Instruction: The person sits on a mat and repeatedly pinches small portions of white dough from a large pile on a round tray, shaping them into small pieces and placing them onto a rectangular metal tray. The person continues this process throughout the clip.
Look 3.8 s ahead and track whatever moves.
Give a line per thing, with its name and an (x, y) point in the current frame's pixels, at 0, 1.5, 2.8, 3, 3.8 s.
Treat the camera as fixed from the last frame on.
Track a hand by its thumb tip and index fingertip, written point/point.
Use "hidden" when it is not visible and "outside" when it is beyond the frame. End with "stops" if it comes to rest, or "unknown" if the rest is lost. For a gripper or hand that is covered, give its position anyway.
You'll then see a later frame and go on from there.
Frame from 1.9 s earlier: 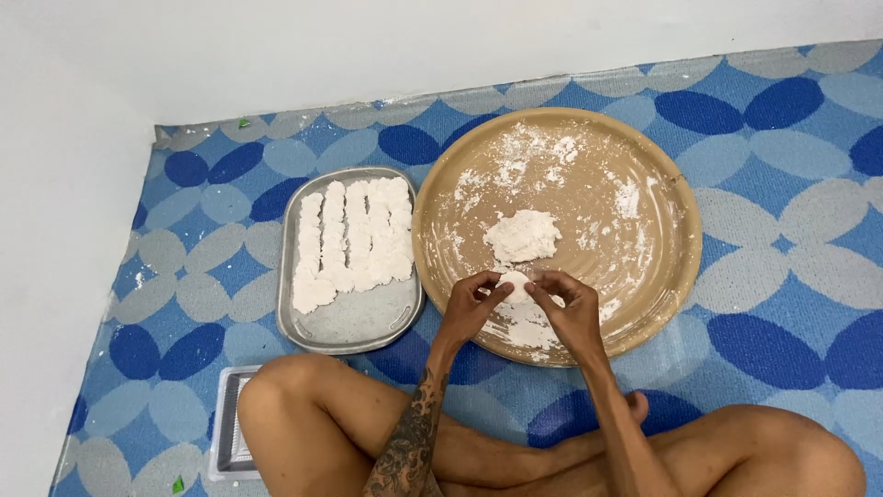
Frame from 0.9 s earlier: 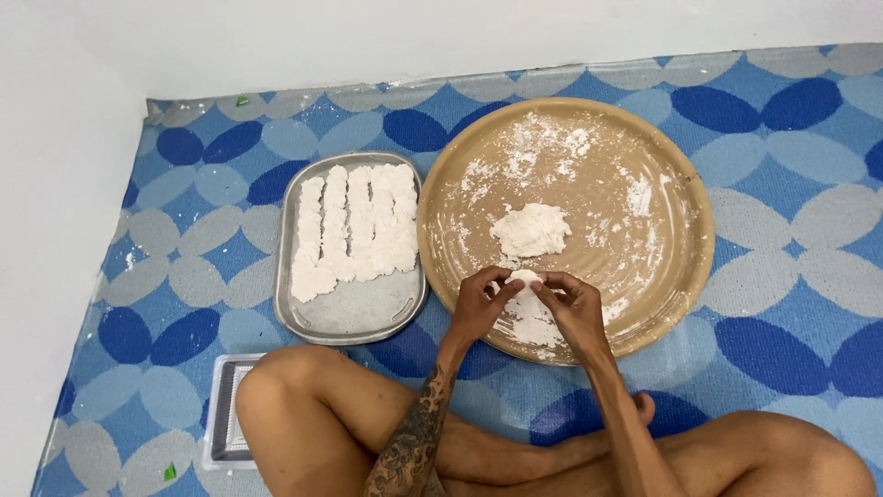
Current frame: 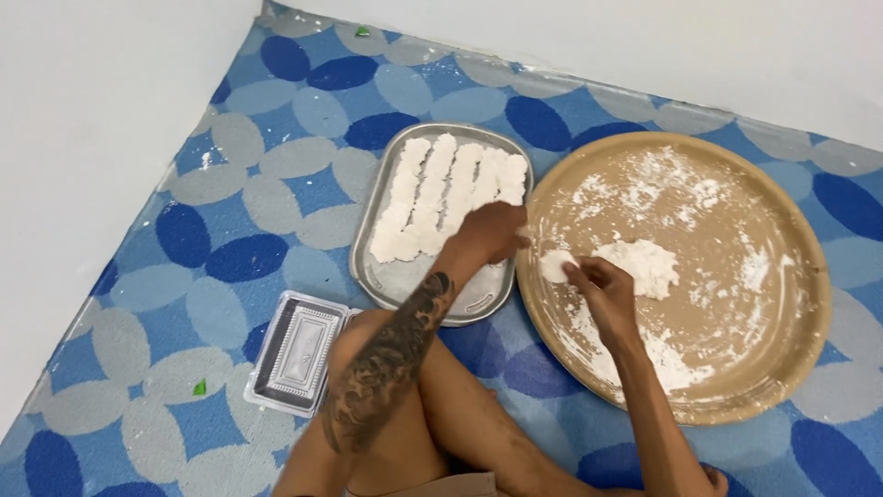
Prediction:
small white dough disc: (556, 265) (499, 261) stops
left hand: (530, 243)/(526, 222) (517, 230)/(517, 223) (624, 289)/(631, 264) stops
right hand: (559, 265)/(568, 261) (654, 258)/(659, 238) (645, 283)/(654, 279) (645, 278)/(650, 270) (662, 270)/(662, 259)

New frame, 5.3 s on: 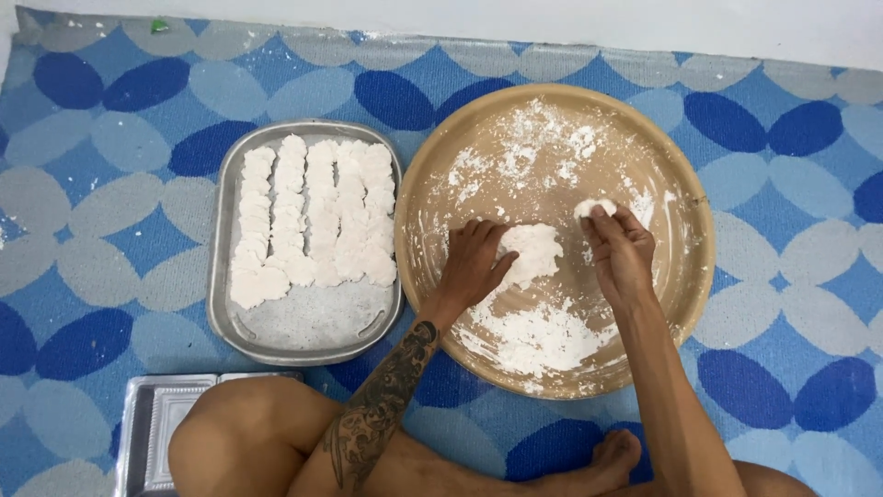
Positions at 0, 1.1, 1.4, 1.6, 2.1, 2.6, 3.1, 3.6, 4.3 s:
small white dough piece: (595, 208) hidden hidden hidden (525, 295) (519, 295) hidden hidden hidden
left hand: (514, 255)/(508, 230) (513, 305)/(514, 299) (515, 303)/(515, 302) (514, 303)/(514, 298) (519, 297)/(516, 296) (509, 301)/(512, 293) (506, 303)/(510, 306) (501, 295)/(498, 302) (512, 297)/(506, 303)
right hand: (598, 210)/(603, 204) (521, 304)/(513, 302) (526, 305)/(517, 303) (530, 303)/(520, 298) (524, 306)/(528, 292) (516, 311)/(526, 291) (514, 306)/(507, 302) (507, 305)/(506, 302) (516, 305)/(520, 307)

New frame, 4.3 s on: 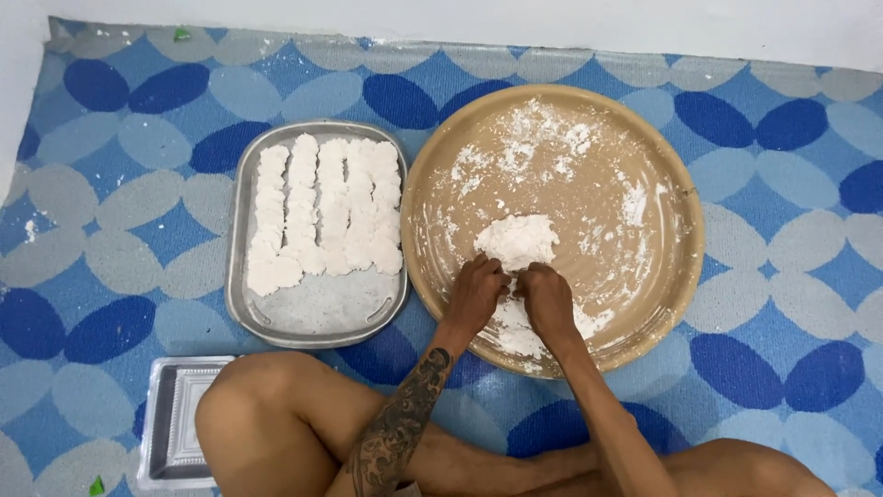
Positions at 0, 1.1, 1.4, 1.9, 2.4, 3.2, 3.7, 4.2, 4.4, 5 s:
left hand: (512, 283)/(506, 290) (505, 282)/(505, 274) (511, 289)/(509, 294) (506, 281)/(504, 291) (513, 289)/(510, 286) (516, 277)/(512, 287) (515, 283)/(512, 289) (508, 294)/(516, 286) (503, 291)/(514, 284) (491, 290)/(505, 283)
right hand: (516, 292)/(520, 294) (519, 295)/(515, 276) (517, 300)/(515, 294) (517, 289)/(511, 288) (527, 293)/(520, 284) (526, 287)/(521, 285) (522, 295)/(519, 292) (507, 300)/(504, 299) (505, 294)/(499, 295) (516, 298)/(507, 303)

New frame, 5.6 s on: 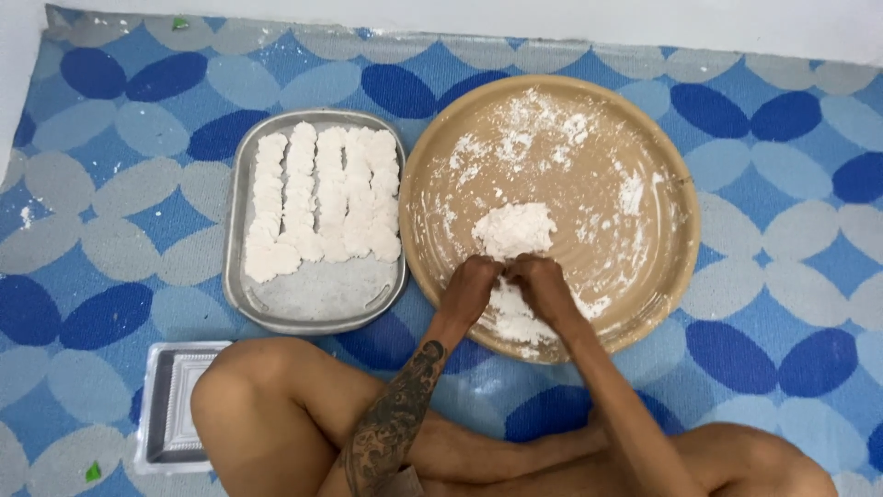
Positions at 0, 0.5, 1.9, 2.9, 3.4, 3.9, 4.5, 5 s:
left hand: (496, 275)/(502, 282) (495, 275)/(499, 282) (503, 275)/(502, 282) (499, 275)/(499, 284) (503, 281)/(498, 285) (504, 281)/(502, 282) (510, 301)/(498, 303) (503, 299)/(505, 281)
right hand: (514, 279)/(505, 285) (509, 281)/(502, 281) (515, 284)/(510, 282) (515, 280)/(503, 281) (515, 279)/(511, 284) (527, 302)/(513, 285) stops

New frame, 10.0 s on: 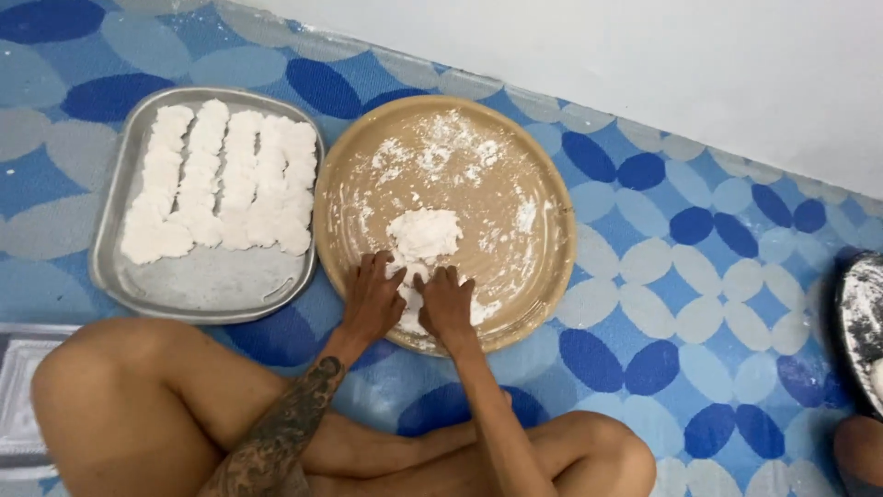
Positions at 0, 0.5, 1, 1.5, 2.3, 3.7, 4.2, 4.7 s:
small white dough piece: (410, 276) (404, 275) (414, 274) (444, 304) (425, 278) (419, 273) stops
left hand: (395, 300)/(401, 274) (383, 291)/(390, 272) (379, 283)/(387, 265) (383, 285)/(389, 267) (417, 278)/(415, 276) (419, 281)/(414, 268) (416, 275)/(410, 271) (414, 273)/(407, 272)
right hand: (431, 302)/(419, 287) (406, 277)/(424, 271) (415, 279)/(427, 269) (437, 310)/(435, 291) (427, 287)/(435, 273) (417, 282)/(420, 283) (425, 274)/(427, 273) (417, 279)/(422, 282)

